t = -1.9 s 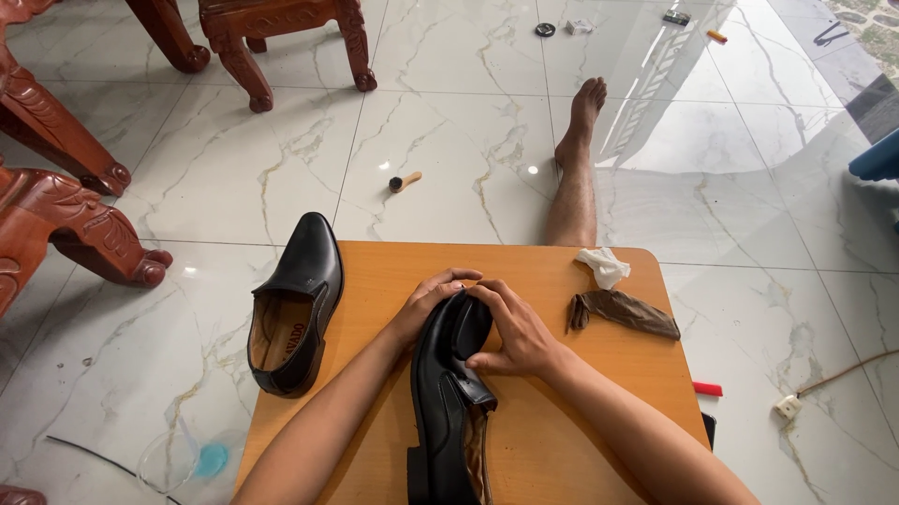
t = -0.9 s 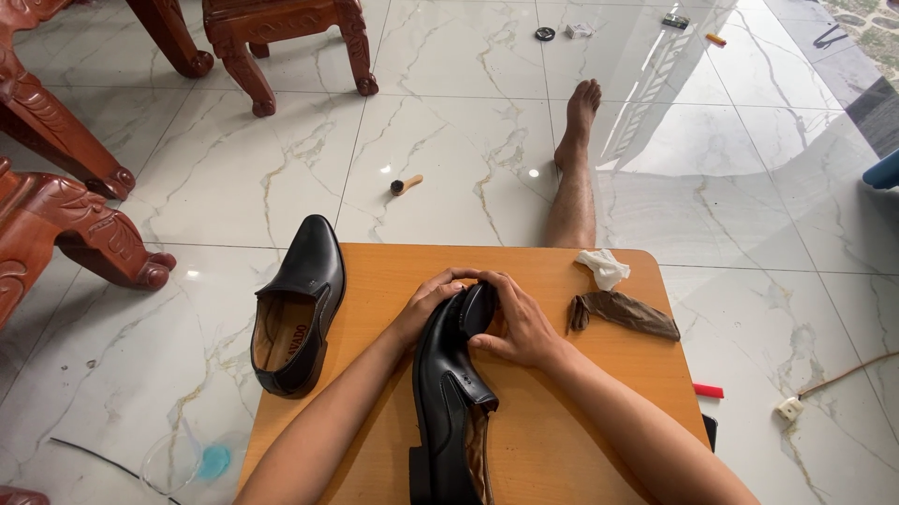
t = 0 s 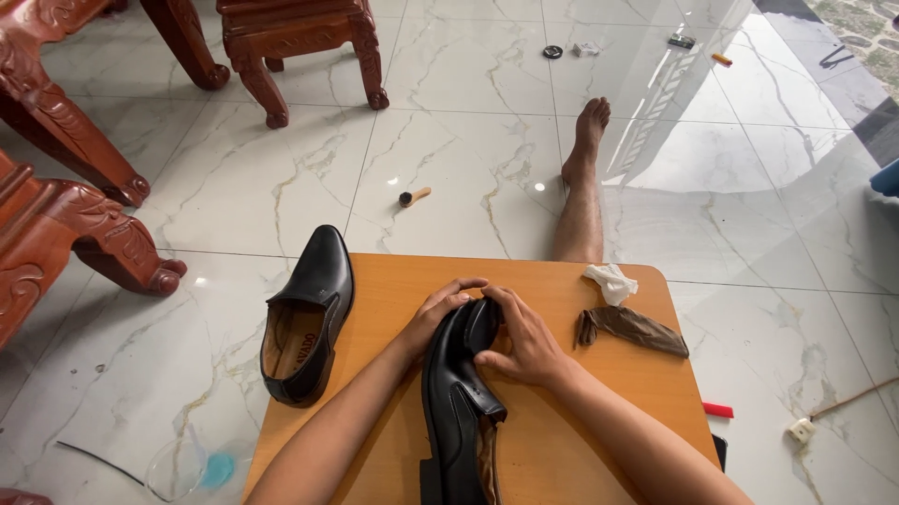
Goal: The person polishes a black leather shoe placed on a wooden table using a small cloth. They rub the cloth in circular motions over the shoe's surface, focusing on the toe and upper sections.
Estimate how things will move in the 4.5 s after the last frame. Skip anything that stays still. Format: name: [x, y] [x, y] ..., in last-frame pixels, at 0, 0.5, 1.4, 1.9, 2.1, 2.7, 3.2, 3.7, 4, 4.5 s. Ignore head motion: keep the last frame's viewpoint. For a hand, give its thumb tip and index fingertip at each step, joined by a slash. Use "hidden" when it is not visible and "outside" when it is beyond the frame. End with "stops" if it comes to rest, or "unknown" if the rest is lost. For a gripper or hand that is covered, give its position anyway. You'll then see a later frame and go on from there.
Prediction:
black oval shoe-shine sponge: [482, 325] [478, 335] [478, 338] [480, 326] [475, 343] [488, 311] [471, 340] [480, 315] [475, 324] [477, 333]
right hand: [471, 363]/[482, 290] [469, 377]/[478, 297] [467, 379]/[475, 302] [465, 358]/[479, 288] [462, 383]/[462, 297] [473, 341]/[505, 309] [459, 386]/[483, 332] [467, 350]/[495, 316] [460, 363]/[486, 322] [466, 377]/[487, 332]

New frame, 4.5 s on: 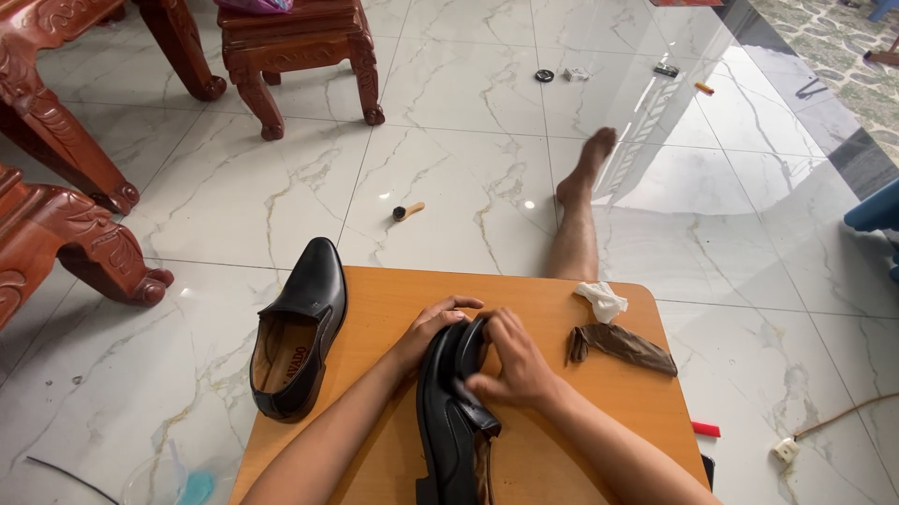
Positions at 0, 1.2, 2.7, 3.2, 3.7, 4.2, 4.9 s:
black oval shoe-shine sponge: [472, 346] [471, 364] [472, 353] [466, 367] [467, 363] [474, 342] [464, 365]
right hand: [460, 390]/[482, 345] [462, 406]/[483, 359] [469, 392]/[487, 349] [456, 417]/[475, 360] [459, 412]/[477, 356] [463, 379]/[487, 339] [451, 418]/[476, 356]

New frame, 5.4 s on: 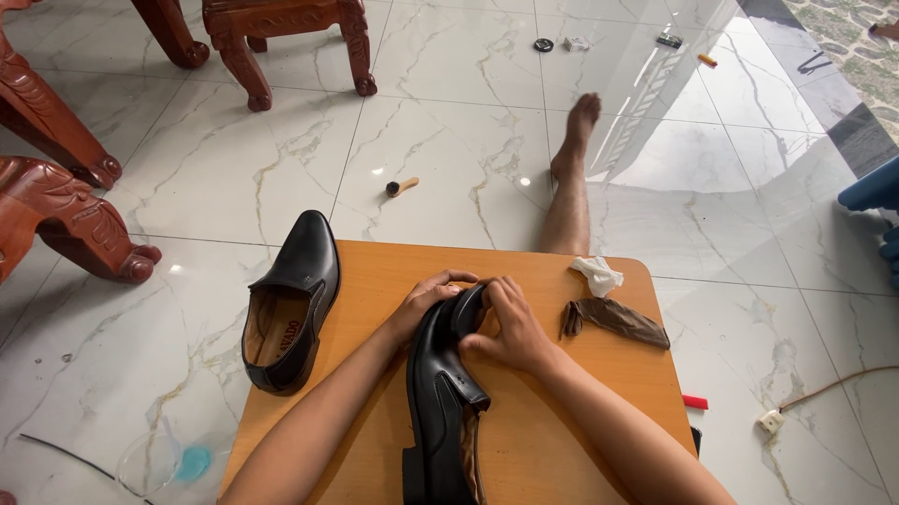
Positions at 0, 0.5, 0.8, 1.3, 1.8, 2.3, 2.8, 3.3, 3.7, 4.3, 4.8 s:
black oval shoe-shine sponge: [469, 310] [465, 322] [473, 303] [464, 325] [458, 325] [465, 313] [474, 303] [469, 314] [471, 307] [463, 324] [476, 300]
left hand: [457, 289]/[477, 276] [456, 287]/[475, 275] [456, 287]/[475, 276] [455, 288]/[476, 276] [452, 288]/[472, 279] [457, 291]/[476, 280] [456, 292]/[467, 292] [460, 290]/[470, 295] [457, 291]/[465, 293] [456, 291]/[473, 286] [457, 291]/[474, 280]
right hand: [459, 353]/[486, 312] [457, 359]/[479, 316] [461, 333]/[490, 303] [454, 364]/[479, 318] [447, 369]/[473, 321] [454, 346]/[480, 309] [463, 327]/[489, 299] [460, 348]/[483, 312] [464, 336]/[487, 306] [455, 355]/[477, 314] [462, 325]/[490, 296]

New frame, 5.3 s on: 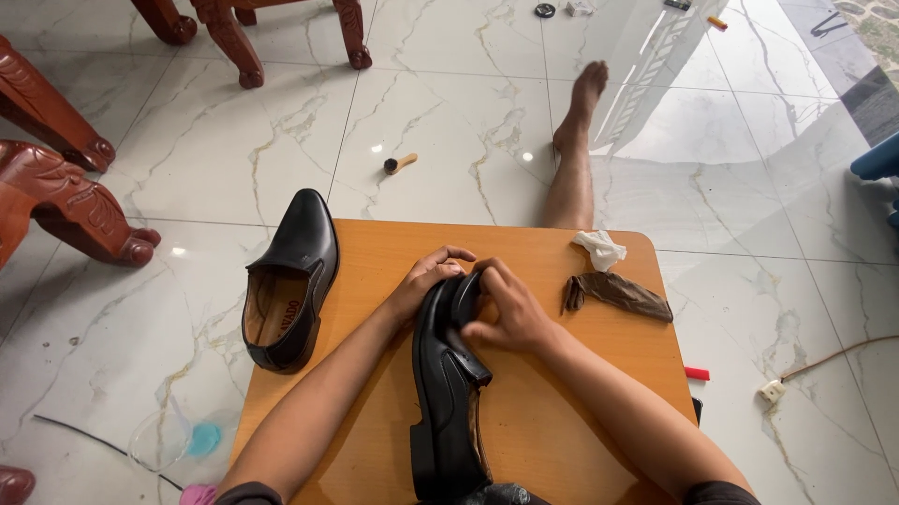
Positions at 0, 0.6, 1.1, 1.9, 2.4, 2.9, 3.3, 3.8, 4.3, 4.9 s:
black oval shoe-shine sponge: [465, 299] [464, 297] [476, 276] [473, 283] [474, 275] [472, 280] [470, 283] [463, 303] [466, 291] [467, 292]
right hand: [457, 334]/[479, 293] [458, 331]/[478, 289] [466, 299]/[491, 268] [464, 307]/[486, 281] [462, 296]/[491, 275] [460, 309]/[488, 278] [458, 311]/[486, 283] [454, 340]/[479, 296] [453, 321]/[479, 287] [460, 323]/[482, 289]

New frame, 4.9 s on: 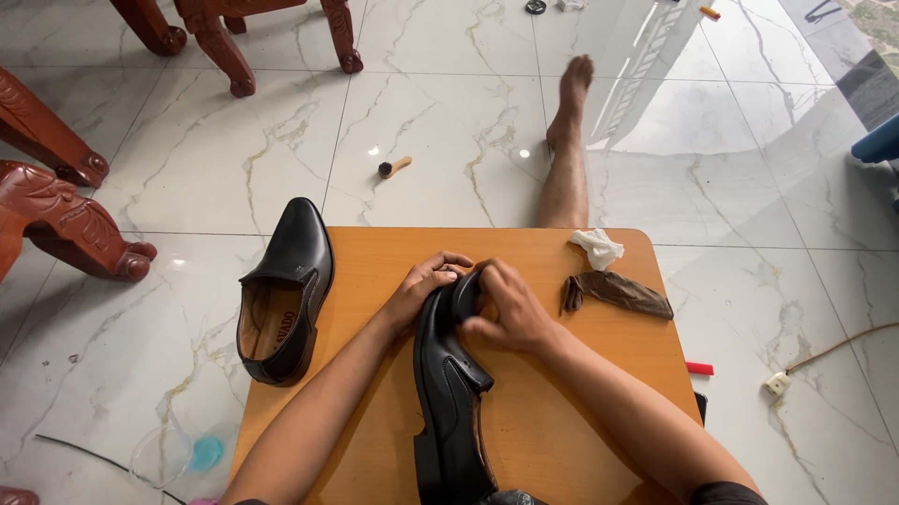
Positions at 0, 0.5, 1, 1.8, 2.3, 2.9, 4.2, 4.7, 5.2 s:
black leather loafer: [448, 394] [446, 393] [452, 399] [452, 399] [451, 414] [452, 386] [455, 378] [459, 373] [458, 370]
black oval shoe-shine sponge: [465, 296] [458, 312] [470, 287] [460, 317] [440, 366] [431, 455] [442, 406] [447, 394] [442, 404]
left hand: [454, 272]/[472, 260] [453, 273]/[473, 260] [457, 268]/[473, 264] [454, 266]/[471, 261] [456, 281]/[476, 283] [455, 300]/[479, 280] [476, 286]/[482, 274] [475, 311]/[497, 270] [476, 311]/[495, 273]
right hand: [458, 328]/[481, 292] [448, 351]/[469, 304] [459, 316]/[484, 283] [451, 358]/[458, 285] [438, 404]/[422, 335] [423, 501]/[417, 449] [416, 440]/[422, 388] [422, 422]/[427, 375] [418, 422]/[427, 389]

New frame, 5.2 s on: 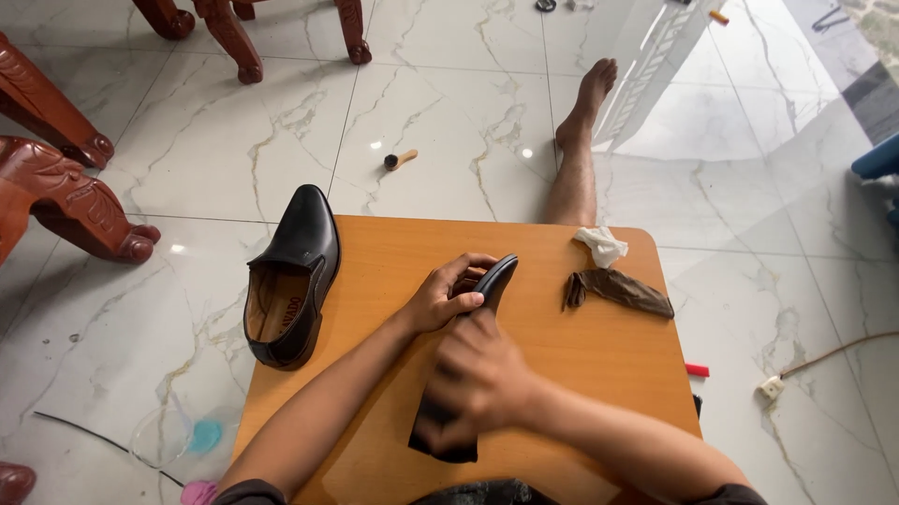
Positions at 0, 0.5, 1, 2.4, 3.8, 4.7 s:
black leather loafer: [459, 361] [468, 357] [456, 359] [452, 360] [418, 382] [406, 382]
black oval shoe-shine sponge: [444, 393] [428, 435] [444, 394] [453, 381] [421, 396] [420, 368]
left hand: [477, 302]/[496, 265] [474, 298]/[493, 262] [473, 294]/[490, 263] [471, 295]/[489, 261] [470, 283]/[484, 268] [463, 270]/[482, 269]
right hand: [420, 410]/[429, 377] [403, 480]/[403, 443] [431, 417]/[425, 390] [428, 408]/[446, 371] [396, 420]/[411, 395] [394, 391]/[411, 356]

